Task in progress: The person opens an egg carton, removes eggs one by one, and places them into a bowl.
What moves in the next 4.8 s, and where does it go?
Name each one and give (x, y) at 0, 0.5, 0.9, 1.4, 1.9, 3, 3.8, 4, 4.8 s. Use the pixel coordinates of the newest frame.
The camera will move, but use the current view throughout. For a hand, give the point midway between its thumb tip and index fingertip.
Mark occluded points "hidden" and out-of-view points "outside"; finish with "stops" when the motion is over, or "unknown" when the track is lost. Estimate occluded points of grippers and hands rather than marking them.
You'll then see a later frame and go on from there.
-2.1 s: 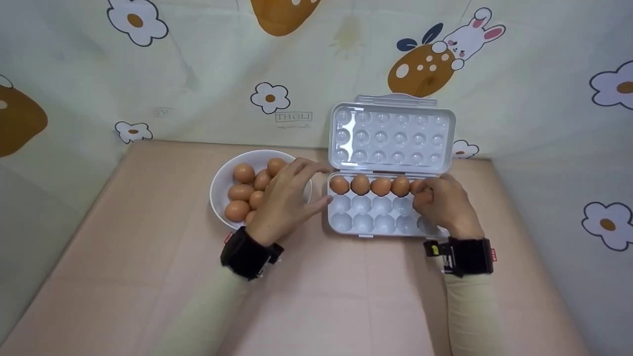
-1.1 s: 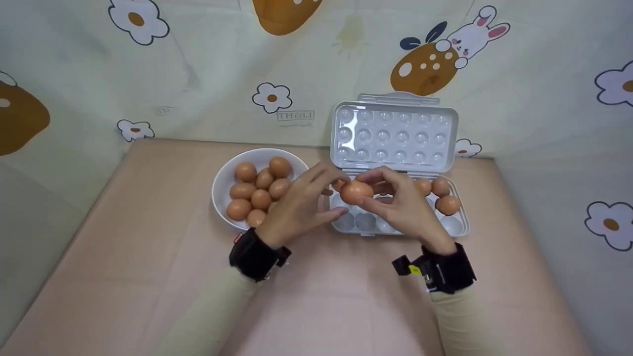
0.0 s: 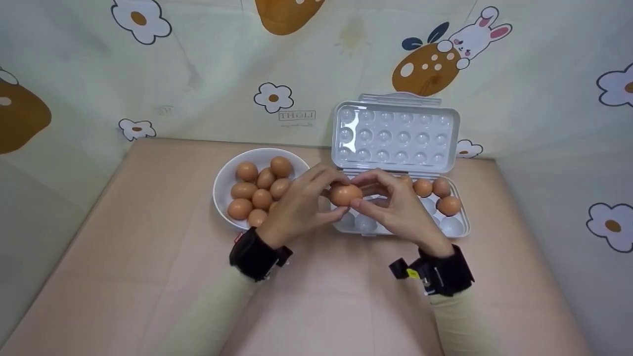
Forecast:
brown egg: (346, 195) (307, 181) (285, 182) (284, 181) (293, 177) stops
left hand: (343, 197) (305, 185) (287, 189) (283, 187) (295, 184) (307, 176) (335, 191) (334, 191) unknown
right hand: (347, 195) (372, 181) (386, 177) (393, 176) (393, 177) (419, 182) (433, 205) (433, 209) (439, 214)

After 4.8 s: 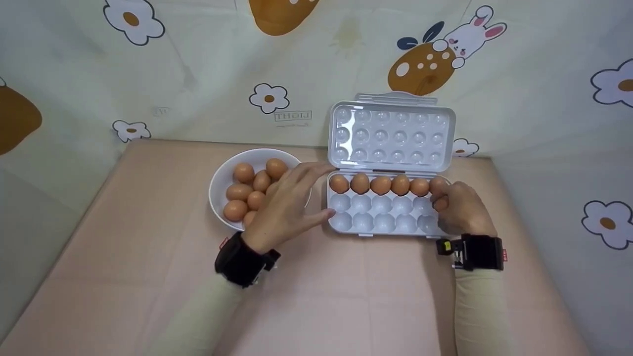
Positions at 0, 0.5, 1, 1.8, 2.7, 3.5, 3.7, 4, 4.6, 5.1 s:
brown egg: (441, 203) (442, 191) (391, 184) (341, 195) (317, 188) (278, 188) stops
right hand: (435, 213) (429, 195) (383, 189) (340, 196) (356, 185) (370, 177) stops

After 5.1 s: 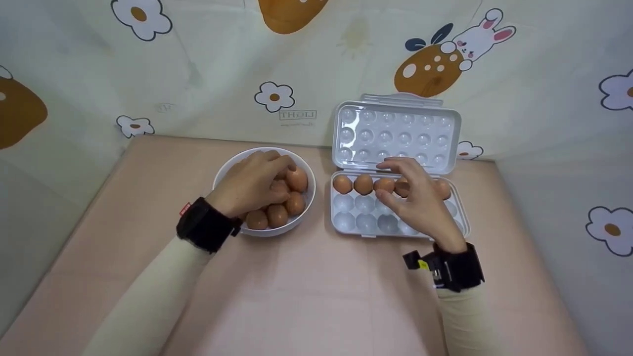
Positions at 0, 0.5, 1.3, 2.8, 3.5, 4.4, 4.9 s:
brown egg: (342, 184) (342, 184) (342, 184) (339, 184) (349, 173) (330, 191) (327, 193)
left hand: (287, 187) (301, 178) (308, 183) (321, 196) (320, 189) (332, 193) (331, 195)
right hand: (374, 182) (368, 186) (354, 182) (336, 191) (344, 176) (331, 191) (334, 193)

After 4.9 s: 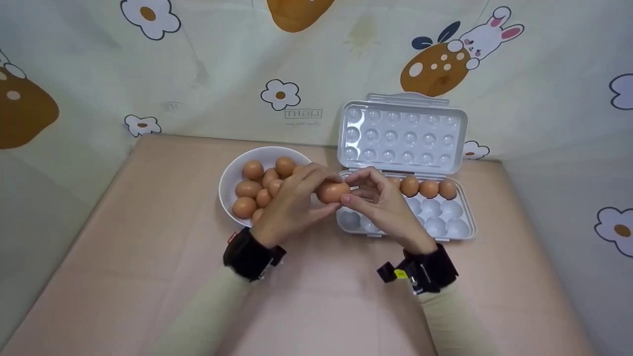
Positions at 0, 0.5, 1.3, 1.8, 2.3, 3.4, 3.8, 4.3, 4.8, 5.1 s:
brown egg: (333, 191) (306, 176) (253, 171) (257, 169) (267, 161) (270, 173) (268, 174) (266, 176) stops
left hand: (337, 194) (309, 179) (258, 175) (261, 174) (270, 165) (271, 172) (283, 166) (313, 170) (323, 183) (329, 189)
right hand: (340, 192) (354, 184) (363, 182) (361, 182) (361, 183) (364, 182) (374, 177) (364, 182) (359, 189) (360, 193)

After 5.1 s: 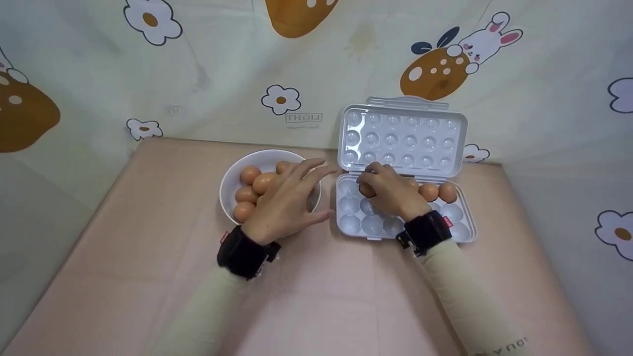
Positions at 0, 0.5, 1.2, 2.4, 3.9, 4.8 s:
brown egg: (367, 187) (366, 186) (368, 185) (350, 191) (287, 173) (242, 184)
left hand: (330, 193) (332, 195) (333, 193) (344, 191) (290, 178) (244, 190)
right hand: (360, 196) (364, 201) (363, 192) (348, 193) (364, 183) (376, 178)

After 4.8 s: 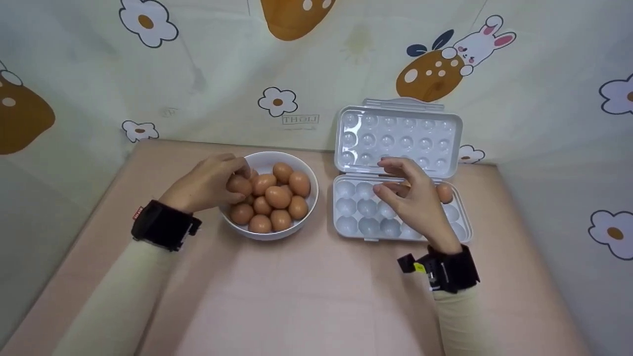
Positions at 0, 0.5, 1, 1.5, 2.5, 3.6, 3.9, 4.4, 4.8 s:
brown egg: (387, 189) (387, 189) (387, 189) (387, 189) (387, 189) (385, 190) (386, 190) (375, 177) (353, 186)
left hand: (241, 192) (241, 195) (239, 197) (255, 189) (334, 196) (339, 200) (337, 199) (335, 190) (338, 190)
right hand: (373, 180) (378, 178) (392, 173) (400, 172) (383, 189) (378, 196) (379, 192) (369, 180) (348, 186)

